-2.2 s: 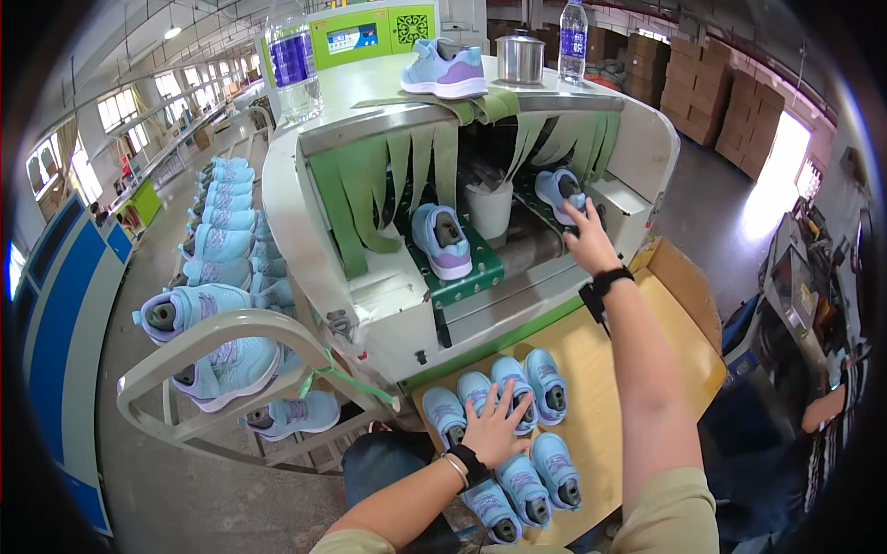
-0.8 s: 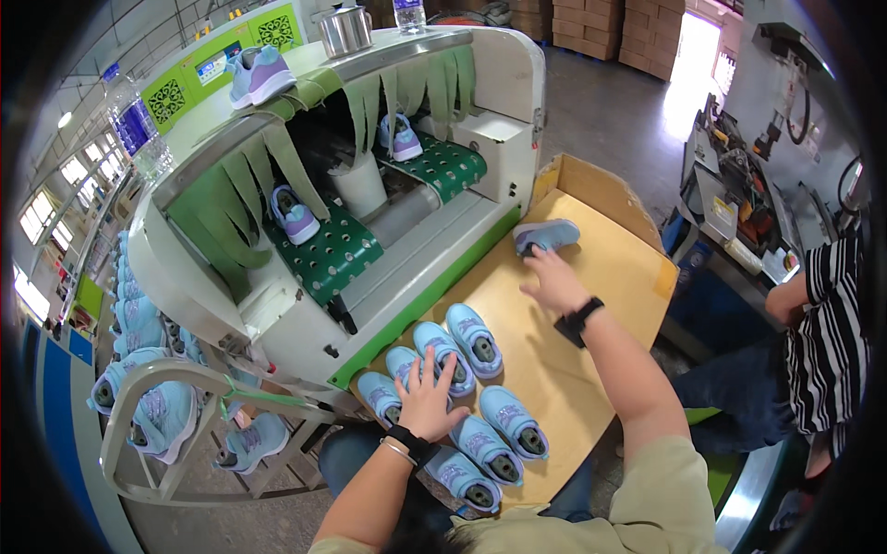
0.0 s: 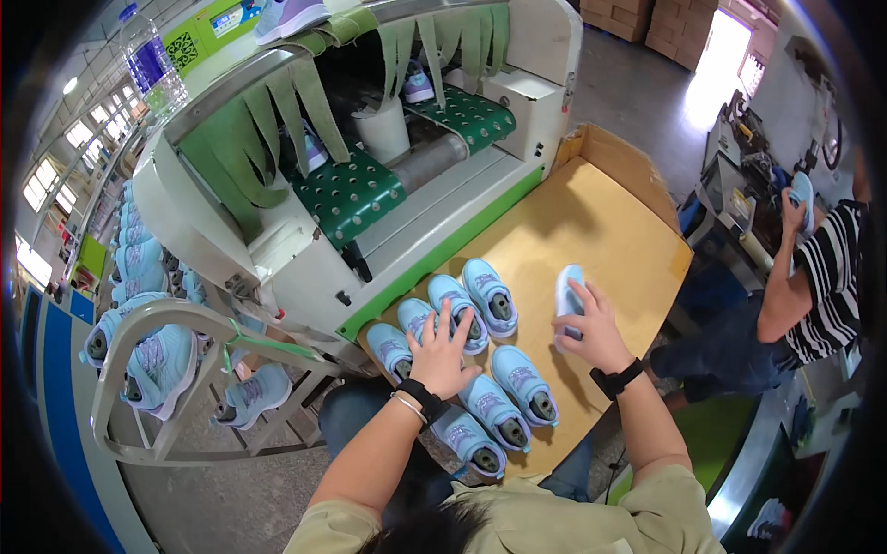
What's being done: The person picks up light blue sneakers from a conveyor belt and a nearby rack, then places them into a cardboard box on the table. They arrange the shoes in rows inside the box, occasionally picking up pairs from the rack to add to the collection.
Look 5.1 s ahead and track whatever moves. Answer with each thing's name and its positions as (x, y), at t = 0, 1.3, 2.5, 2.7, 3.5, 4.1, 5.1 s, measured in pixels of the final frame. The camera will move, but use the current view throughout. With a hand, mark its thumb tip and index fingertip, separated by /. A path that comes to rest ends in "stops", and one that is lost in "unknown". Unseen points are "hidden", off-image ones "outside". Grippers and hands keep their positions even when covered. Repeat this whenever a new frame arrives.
light blue sneaker: (568, 302) (343, 157) (343, 157) (343, 157) (343, 157) hidden hidden
light blue sneaker: (489, 296) (511, 249) (427, 91) (427, 91) (427, 91) hidden hidden
light blue sneaker: hidden hidden (602, 285) (507, 304) (344, 188) (316, 154) (316, 154)
light blue sneaker: (525, 385) (525, 385) (525, 385) (525, 385) (509, 125) (441, 83) (441, 83)
left hand: (475, 371)/(470, 310) (378, 218)/(410, 210) (487, 344)/(458, 296) (465, 311)/(490, 303) (333, 216)/(374, 201) (481, 359)/(478, 315) (465, 353)/(474, 313)
right hand: (565, 335)/(561, 310) (526, 252)/(538, 216) (600, 288)/(623, 272) (546, 331)/(560, 272) (525, 158)/(549, 112) (529, 377)/(535, 332) (524, 346)/(537, 323)

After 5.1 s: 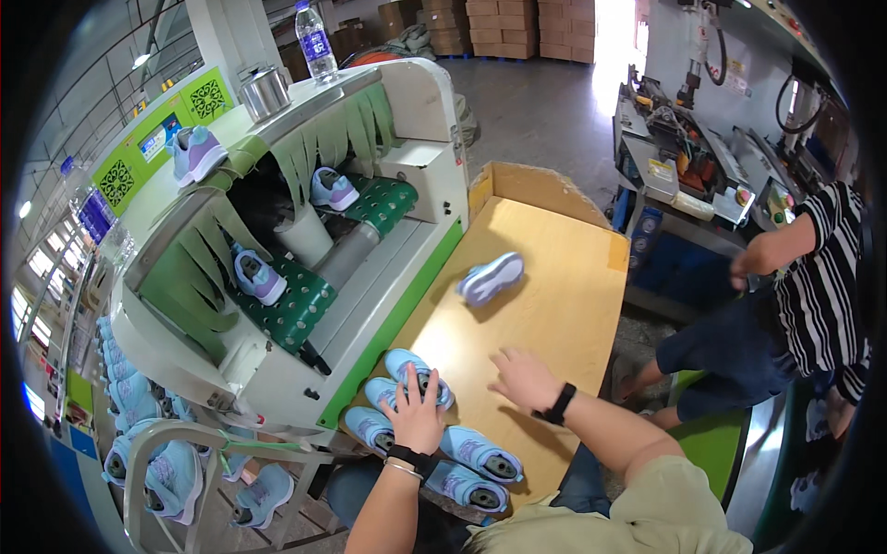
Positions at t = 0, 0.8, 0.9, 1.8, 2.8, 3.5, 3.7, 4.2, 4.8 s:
light blue sneaker: (491, 278) (524, 310) (520, 312) (486, 413) (483, 414) (482, 415) (482, 417) (490, 425) (490, 425)
light blue sneaker: hidden hidden hidden hidden (467, 308) (467, 308) (467, 308) (467, 308) (488, 326)
right hand: (490, 388)/(496, 363) (514, 314)/(532, 287) (512, 320)/(525, 293) (502, 428)/(501, 401) (500, 429)/(500, 401) (501, 429)/(499, 401) (499, 430)/(498, 402) (505, 382)/(503, 352) (522, 330)/(523, 303)

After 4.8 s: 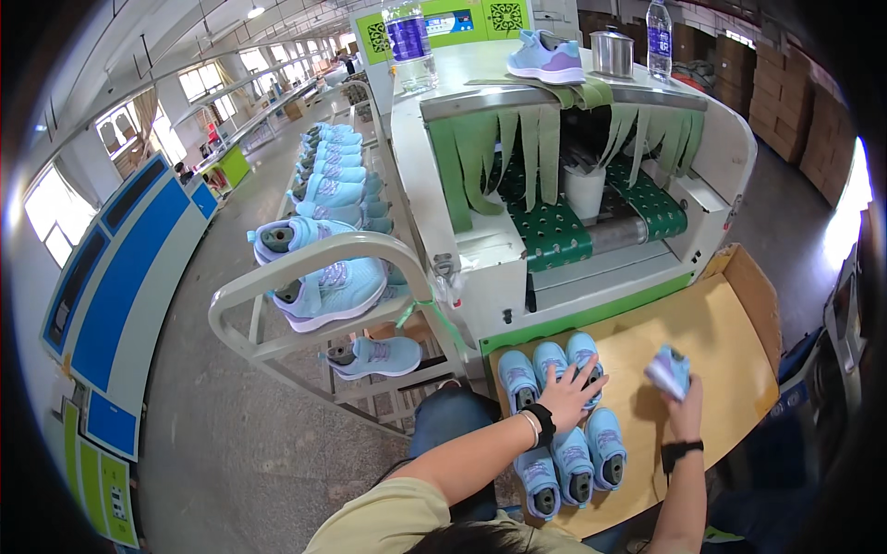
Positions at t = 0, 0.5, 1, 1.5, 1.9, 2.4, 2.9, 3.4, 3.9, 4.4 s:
light blue sneaker: (668, 373) (661, 431) (638, 437) (634, 445) stops
light blue sneaker: hidden hidden (786, 402) (786, 402) (669, 322) (689, 440) (665, 429) (660, 427) (668, 431) (667, 429)
left hand: (582, 412)/(606, 375) (584, 410)/(607, 373) (584, 413)/(607, 376) (573, 419)/(600, 377) (571, 422)/(595, 379) (569, 419)/(596, 373) (629, 430)/(662, 424) outside outside outside
right hand: (670, 398)/(688, 377) (653, 448)/(669, 428) (632, 450)/(650, 433) (660, 409)/(673, 399) (672, 348)/(682, 343) (704, 429)/(702, 425) (646, 454)/(667, 427) stops

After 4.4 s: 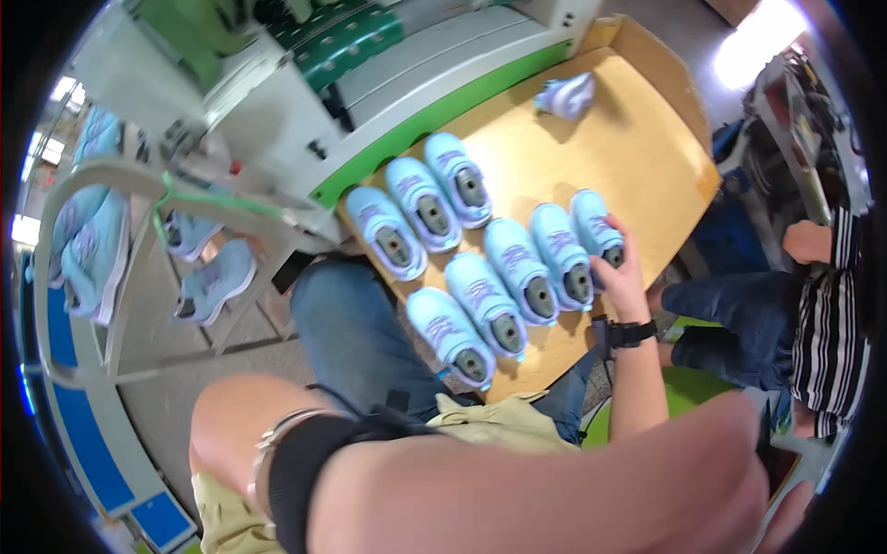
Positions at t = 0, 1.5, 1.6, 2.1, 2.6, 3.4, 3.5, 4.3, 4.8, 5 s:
light blue sneaker: (565, 96) (577, 99) (596, 109) (510, 156) (499, 162) stops
light blue sneaker: hidden hidden hidden hidden hidden (634, 86) (634, 86) (573, 137) (544, 111) (462, 76)
left hand: outside/(704, 520) (481, 242)/(471, 179) (482, 243)/(473, 179) (484, 230)/(476, 168) (481, 237)/(464, 175) (461, 250)/(441, 191) (461, 250)/(441, 191) (463, 249)/(442, 192) (493, 156)/(492, 145) (428, 88)/(510, 89)
right hand: (590, 263)/(602, 223) (571, 143)/(571, 110) (599, 149)/(600, 115) (531, 170)/(543, 140) (566, 257)/(579, 222) (609, 133)/(614, 121) (612, 115)/(615, 101) (571, 136)/(571, 118) (585, 162)/(588, 97) (615, 216)/(625, 162)

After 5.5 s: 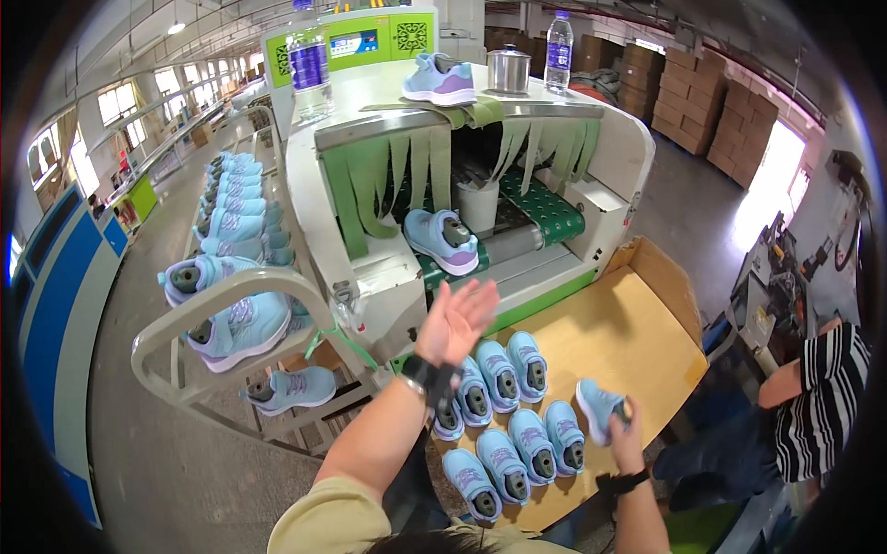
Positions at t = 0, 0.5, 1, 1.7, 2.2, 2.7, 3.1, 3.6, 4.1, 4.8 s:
light blue sneaker: (564, 436) (564, 436) (564, 436) (564, 436) (572, 423) (549, 201) (527, 192) stops
light blue sneaker: (601, 410) (541, 200) (519, 184) (519, 184) (519, 184) (519, 184) hidden hidden hidden hidden
light blue sneaker: hidden (648, 336) (598, 359) (540, 364) (455, 253) (435, 224) stops
light blue sneaker: hidden hidden hidden hidden hidden hidden hidden (649, 339) (649, 339) (587, 379)
left hand: (451, 290)/(482, 290) (496, 425)/(504, 381) (488, 425)/(498, 382) (502, 361)/(525, 363) (438, 264)/(475, 266) (449, 274)/(483, 278) (499, 422)/(502, 376) (497, 413)/(499, 373) (490, 415)/(494, 376) (487, 414)/(491, 375)
right hand: (606, 419)/(622, 395) (550, 226)/(564, 190) (606, 355)/(606, 345) (583, 393)/(598, 352) (578, 438)/(600, 410) (557, 232)/(573, 191) (561, 451)/(570, 422) (554, 469)/(567, 439) (560, 457)/(575, 427) (557, 416)/(558, 404)

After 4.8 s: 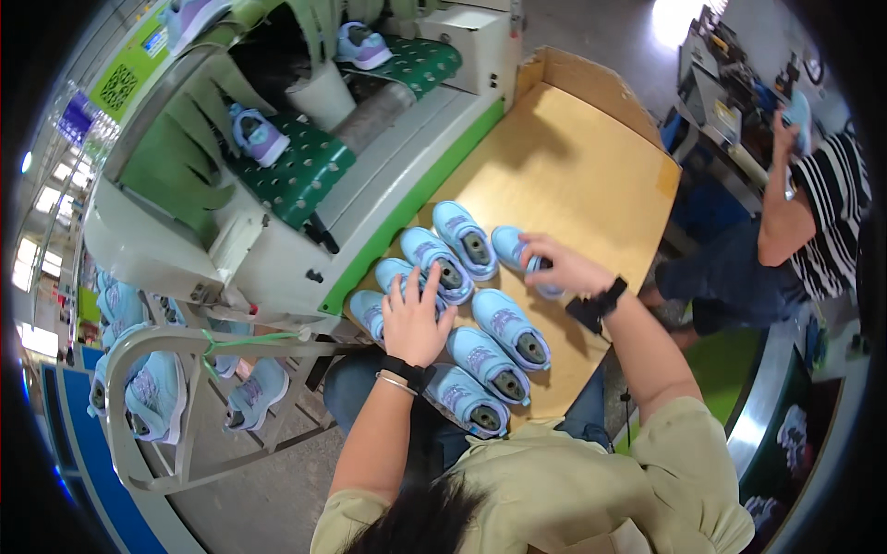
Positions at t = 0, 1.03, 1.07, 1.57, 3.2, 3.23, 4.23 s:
light blue sneaker: (524, 258) (589, 323) (588, 322) (570, 310) (552, 304) stops
left hand: (452, 309)/(434, 266) (445, 297)/(416, 258) (445, 297)/(416, 258) (438, 291)/(409, 252) (459, 311)/(440, 267) (458, 309)/(439, 265) (471, 289)/(450, 244)
right hand: (531, 280)/(527, 266) (526, 305)/(530, 273) (527, 304)/(530, 273) (524, 301)/(528, 269) (518, 208)/(529, 180) (517, 220)/(525, 187) (525, 242)/(523, 205)

